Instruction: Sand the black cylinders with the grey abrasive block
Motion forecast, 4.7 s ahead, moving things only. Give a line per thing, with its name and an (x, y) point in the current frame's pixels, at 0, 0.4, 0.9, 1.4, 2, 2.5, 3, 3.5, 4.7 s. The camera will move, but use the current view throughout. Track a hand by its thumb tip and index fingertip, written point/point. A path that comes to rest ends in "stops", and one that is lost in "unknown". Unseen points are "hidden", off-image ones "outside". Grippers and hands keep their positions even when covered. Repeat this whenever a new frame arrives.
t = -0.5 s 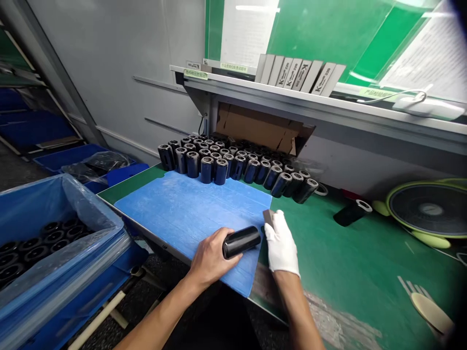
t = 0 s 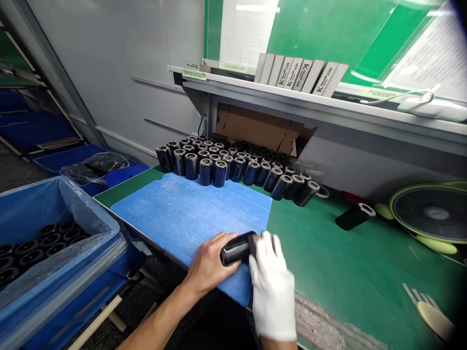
grey abrasive block: (254, 245) (256, 247) (297, 242) (250, 237) (235, 241) (255, 234) (248, 230) (291, 245) (260, 241)
right hand: (255, 244)/(255, 225) (256, 242)/(256, 224) (303, 248)/(303, 237) (253, 252)/(250, 230) (251, 250)/(243, 229) (251, 249)/(248, 228) (259, 243)/(252, 226) (290, 254)/(299, 237) (254, 254)/(255, 235)

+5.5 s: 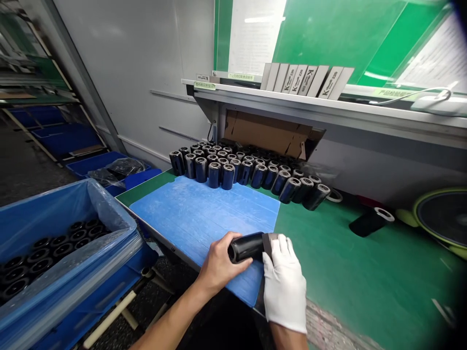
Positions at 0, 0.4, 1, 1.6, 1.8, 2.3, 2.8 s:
grey abrasive block: (269, 244) (293, 253) (302, 257) (312, 259) stops
right hand: (260, 258)/(261, 237) (293, 257)/(299, 243) (300, 261)/(312, 248) (311, 264)/(323, 253) (311, 267)/(321, 256) stops

